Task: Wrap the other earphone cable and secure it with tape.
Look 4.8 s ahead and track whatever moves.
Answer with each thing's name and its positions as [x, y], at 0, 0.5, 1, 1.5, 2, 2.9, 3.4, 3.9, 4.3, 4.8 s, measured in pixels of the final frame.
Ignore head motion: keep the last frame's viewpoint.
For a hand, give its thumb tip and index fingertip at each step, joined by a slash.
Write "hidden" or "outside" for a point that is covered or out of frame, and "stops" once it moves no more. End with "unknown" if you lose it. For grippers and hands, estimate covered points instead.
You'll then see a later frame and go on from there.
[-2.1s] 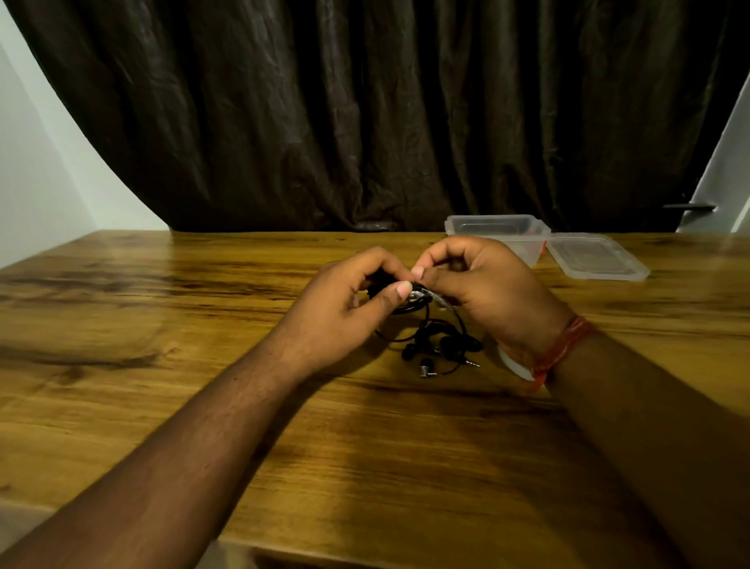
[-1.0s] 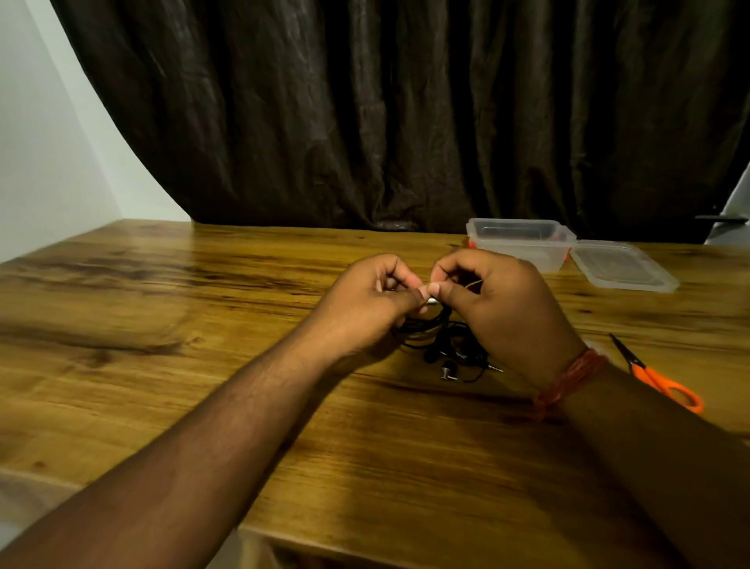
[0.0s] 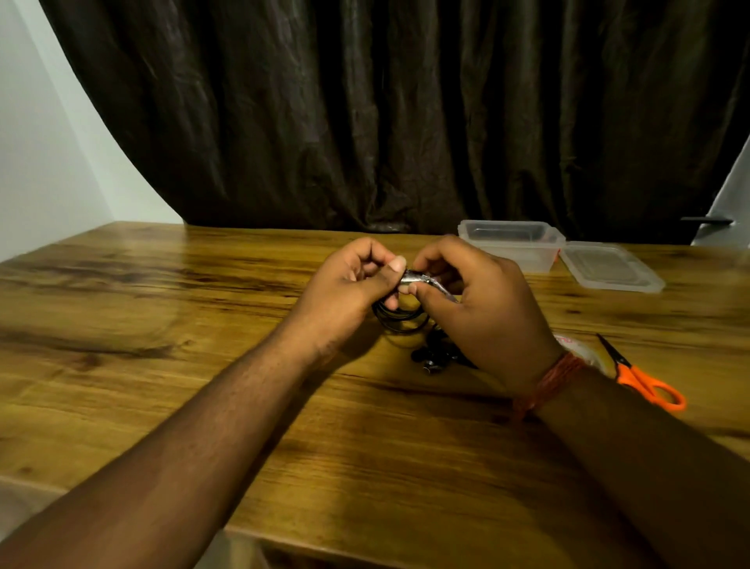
black and silver earphones: [405, 305] [410, 301] [409, 301] [410, 306] [418, 294] [420, 293] [424, 289] [412, 282] [420, 294] [419, 285]
left hand: [402, 265]/[402, 269] [396, 259]/[405, 263] [393, 264]/[406, 268] [399, 268]/[407, 263] [408, 265]/[411, 264] [411, 264]/[413, 249] [405, 265]/[406, 260] [397, 253]/[391, 252] [405, 264]/[404, 259] [402, 262]/[401, 259]
right hand: [415, 283]/[416, 267] [421, 278]/[413, 260] [416, 287]/[411, 260] [416, 283]/[410, 269] [424, 276]/[424, 253] [428, 269]/[417, 259] [434, 262]/[435, 257] [422, 274]/[425, 254] [430, 268]/[426, 263] [436, 264]/[441, 254]

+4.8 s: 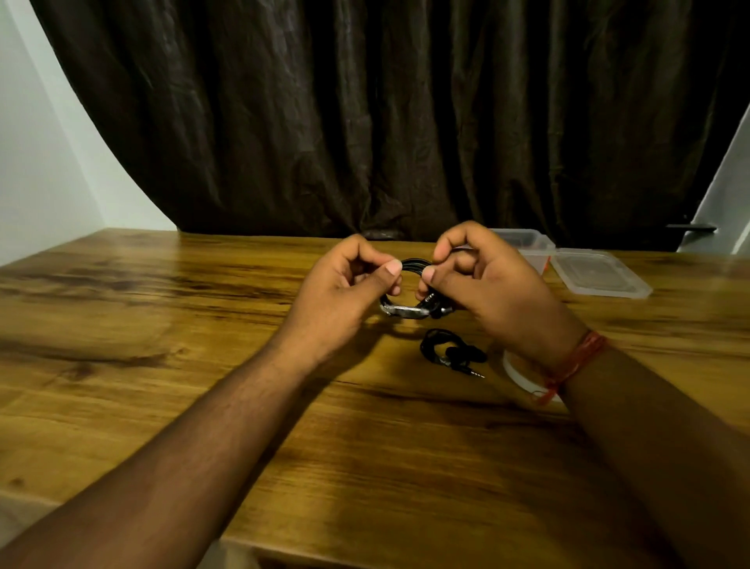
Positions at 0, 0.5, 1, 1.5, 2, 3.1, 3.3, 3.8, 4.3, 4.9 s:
black and silver earphones: [412, 293] [418, 311] [416, 315] [412, 317] [412, 318] [408, 308] [407, 303] [412, 308] [416, 318] [408, 322]
left hand: [396, 271]/[395, 268] [407, 285]/[408, 277] [406, 281]/[406, 279] [404, 285]/[407, 281] [399, 282]/[414, 280] [398, 280]/[416, 280] [393, 275]/[413, 276] [393, 280]/[422, 274] [400, 280]/[411, 289] [403, 282]/[410, 286]
right hand: [428, 273]/[433, 263] [423, 280]/[417, 273] [421, 291]/[417, 279] [422, 290]/[421, 280] [419, 294]/[420, 283] [431, 275]/[423, 270] [463, 246]/[453, 240] [440, 273]/[431, 255] [421, 293]/[417, 283] [414, 296]/[415, 284]

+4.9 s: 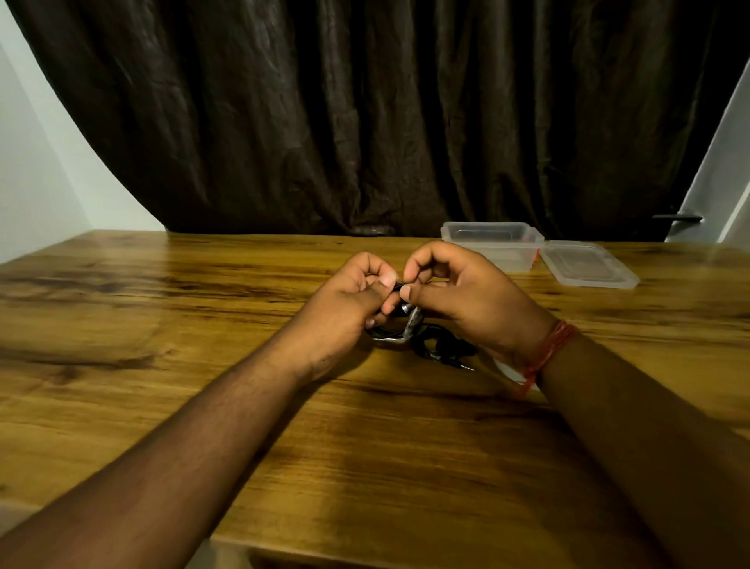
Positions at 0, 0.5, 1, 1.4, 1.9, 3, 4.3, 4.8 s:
black and silver earphones: [396, 317] [390, 305] [372, 299] [380, 283] [375, 279] [378, 277] [338, 255] [341, 257]
roll of clear tape: [532, 361] [532, 361] [538, 363] [442, 295] [423, 295] [411, 285] [370, 317] [366, 323]
left hand: [390, 277]/[397, 281] [375, 273]/[398, 274] [377, 277]/[396, 280] [418, 303]/[406, 274] [403, 294]/[399, 271] [390, 278]/[394, 287] [325, 235]/[337, 244] [335, 237]/[343, 251]
right hand: [401, 290]/[402, 279] [437, 256]/[439, 250] [508, 385]/[523, 376] [442, 323]/[442, 320] [428, 324]/[419, 323] [415, 274]/[408, 286] [379, 316]/[383, 323] [384, 330]/[372, 335]

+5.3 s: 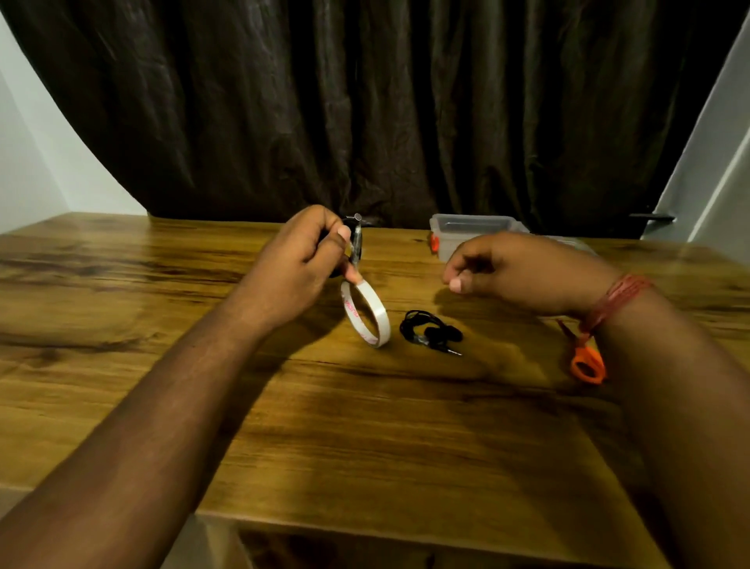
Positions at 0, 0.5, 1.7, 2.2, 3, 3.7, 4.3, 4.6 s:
orange-handled scissors: [584, 353] [602, 365] [363, 262] [412, 245] [406, 294] [414, 290] [541, 327] [572, 349]
right hand: [447, 286]/[442, 284] [580, 348]/[590, 350] [376, 285]/[384, 261] [421, 269]/[415, 245] [418, 316]/[396, 274] [434, 300]/[405, 267] [543, 334]/[548, 326] [570, 348]/[588, 341]

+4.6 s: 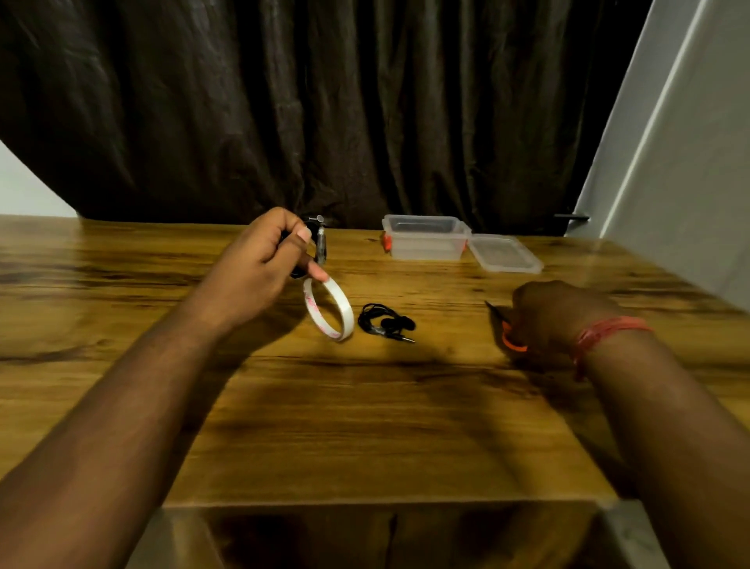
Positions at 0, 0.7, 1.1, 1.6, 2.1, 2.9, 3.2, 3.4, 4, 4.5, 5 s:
black and silver earphones: [313, 244] [307, 236] [303, 235] [321, 254] [334, 275] [339, 290] [342, 295] [340, 297] [342, 302] [338, 305] [336, 300]
roll of clear tape: [328, 307] [340, 301] [464, 308] stops
small piece of clear tape: hidden hidden [319, 276] [323, 296] [337, 289] [361, 279] [373, 255] [366, 262] hidden hidden hidden
left hand: [308, 229]/[315, 243] [290, 214]/[299, 231] [293, 219]/[304, 236] [305, 232]/[315, 250] [329, 250]/[335, 266] [342, 270]/[343, 283] [334, 265]/[356, 271] [338, 269]/[344, 258] [338, 268]/[345, 272] [337, 268]/[338, 272] [332, 265]/[344, 253]
right hand: [505, 328]/[520, 322] [349, 303]/[342, 298] [467, 325]/[450, 316] [396, 255]/[395, 259] [339, 265]/[333, 272] [368, 279]/[365, 282] [381, 259]/[377, 258] [376, 257]/[370, 260] [353, 274]/[348, 273] [342, 282]/[336, 278] [339, 285]/[339, 275]

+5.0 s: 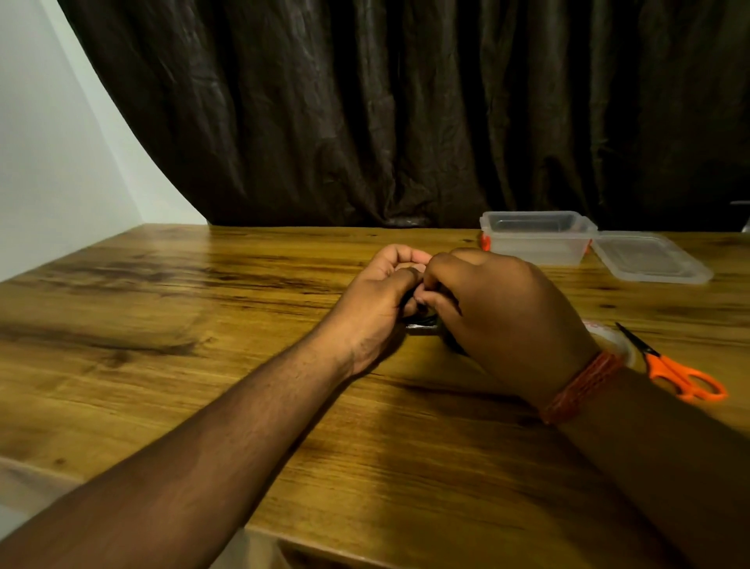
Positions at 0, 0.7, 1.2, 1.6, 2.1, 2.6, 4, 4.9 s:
black and silver earphones: [421, 316] [443, 288] [453, 283] [455, 285] [450, 281] [449, 286] [455, 308] [466, 319]
left hand: [419, 274]/[432, 262] [434, 262]/[450, 245] [439, 266]/[455, 247] [444, 266]/[455, 253] [437, 259]/[443, 264] [439, 263]/[441, 265] [451, 278]/[453, 283] [464, 300]/[474, 302]
right hand: [424, 299]/[425, 288] [441, 305]/[440, 267] [456, 289]/[452, 272] [461, 285]/[453, 267] [455, 275]/[456, 255] [458, 279]/[456, 268] [440, 296]/[434, 285] [467, 292]/[456, 280]

